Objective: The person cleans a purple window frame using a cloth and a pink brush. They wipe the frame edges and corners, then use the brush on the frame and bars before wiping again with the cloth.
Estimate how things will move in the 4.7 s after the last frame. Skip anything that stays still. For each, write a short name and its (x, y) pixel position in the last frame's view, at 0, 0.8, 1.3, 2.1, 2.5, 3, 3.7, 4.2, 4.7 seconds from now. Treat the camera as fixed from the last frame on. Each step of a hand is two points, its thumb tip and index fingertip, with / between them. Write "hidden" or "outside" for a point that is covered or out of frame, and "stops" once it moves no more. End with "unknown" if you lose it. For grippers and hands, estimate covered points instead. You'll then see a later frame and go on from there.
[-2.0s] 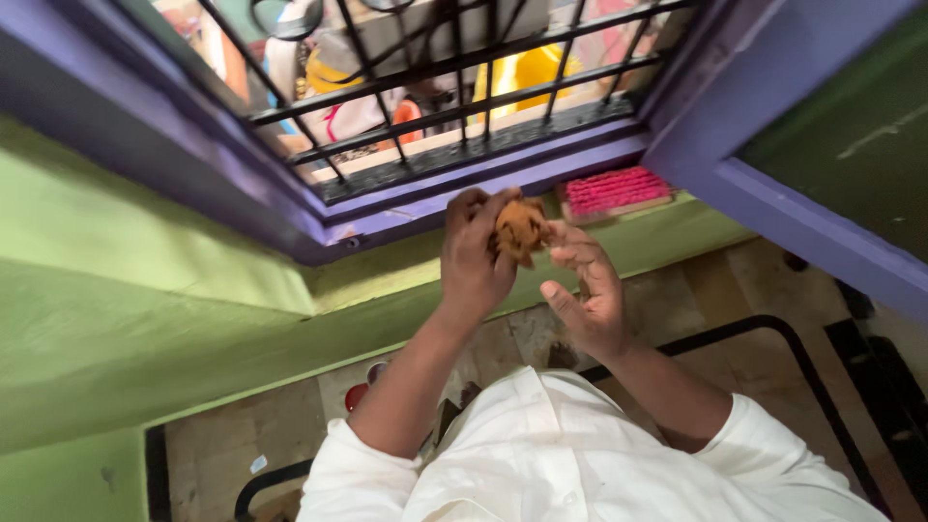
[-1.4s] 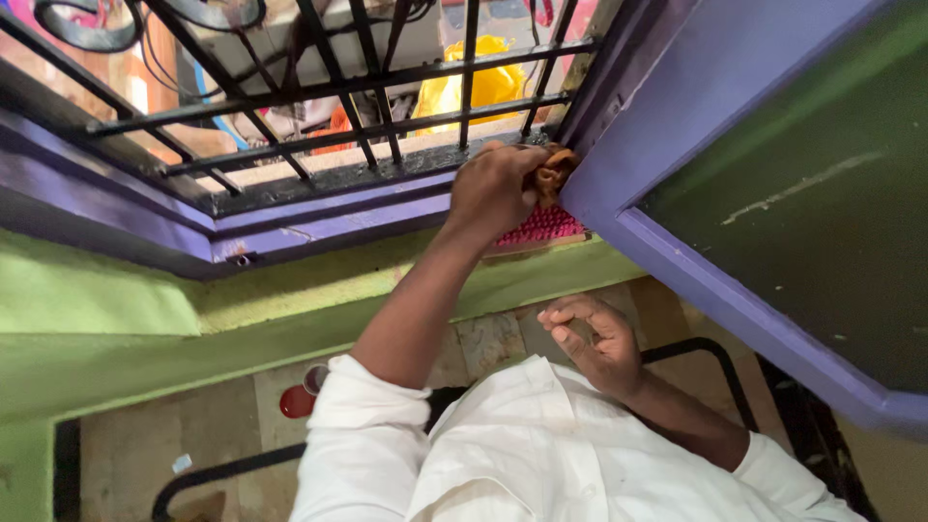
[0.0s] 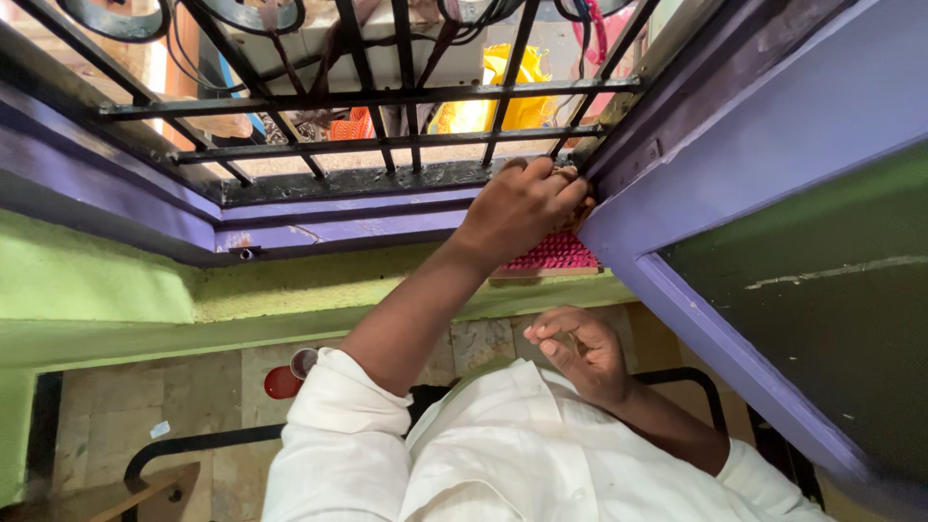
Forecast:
orange-brown cloth: (571, 196) (573, 204) (568, 191) (568, 187) (561, 204) (563, 198) (567, 196) (565, 171) (542, 197)
left hand: (563, 203)/(578, 183) (558, 215)/(574, 179) (565, 214)/(571, 199) (550, 200)/(562, 188) (541, 225)/(565, 192) (545, 218)/(569, 175) (558, 216)/(562, 185) (553, 191)/(558, 159) (524, 188)/(514, 161)
right hand: (547, 346)/(542, 338) (539, 353)/(535, 345) (544, 358)/(538, 349) (534, 311)/(535, 292) (533, 311)/(537, 294) (534, 313)/(539, 295) (532, 320)/(535, 298) (534, 330)/(537, 309) (540, 332)/(542, 312)

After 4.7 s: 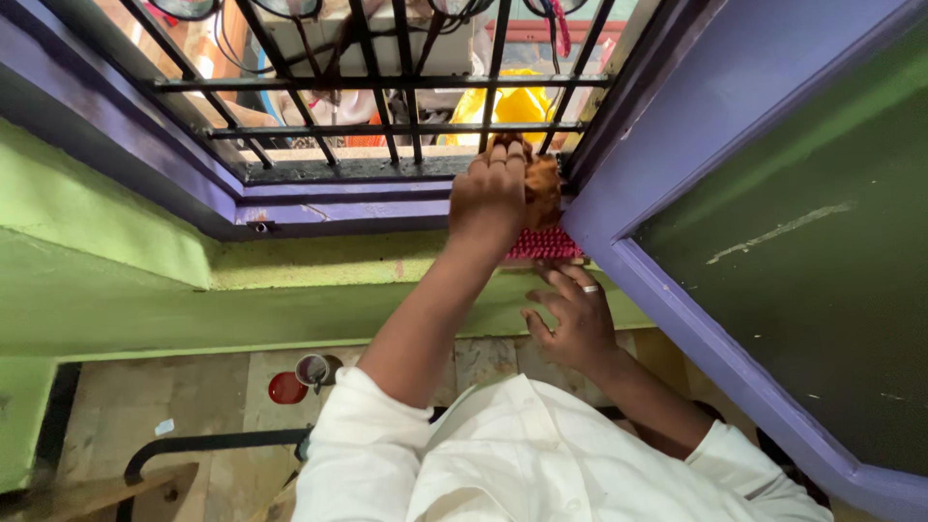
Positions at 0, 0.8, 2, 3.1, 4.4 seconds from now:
orange-brown cloth: (536, 186) (560, 175) (485, 274) (422, 194) (406, 216)
left hand: (520, 176)/(512, 151) (562, 196)/(560, 142) (469, 304)/(466, 248) (271, 298)/(303, 284) (286, 248)/(283, 230)
right hand: (531, 314)/(534, 296) (528, 312)/(533, 293) (482, 281)/(484, 239) (408, 225)/(398, 205) (401, 246)/(393, 204)

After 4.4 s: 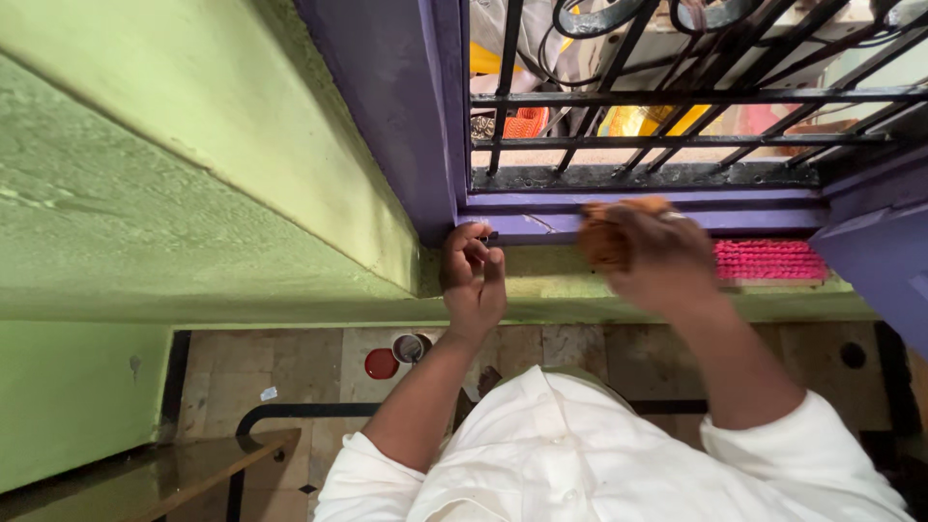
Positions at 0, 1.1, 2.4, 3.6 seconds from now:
orange-brown cloth: (616, 232) (551, 233) (642, 216) hidden
left hand: (497, 251)/(482, 229) (520, 245)/(498, 226) (496, 244)/(485, 238) (414, 290)/(465, 267)
right hand: (603, 262)/(605, 217) (523, 255)/(522, 234) (626, 241)/(621, 222) (395, 50)/(367, 0)

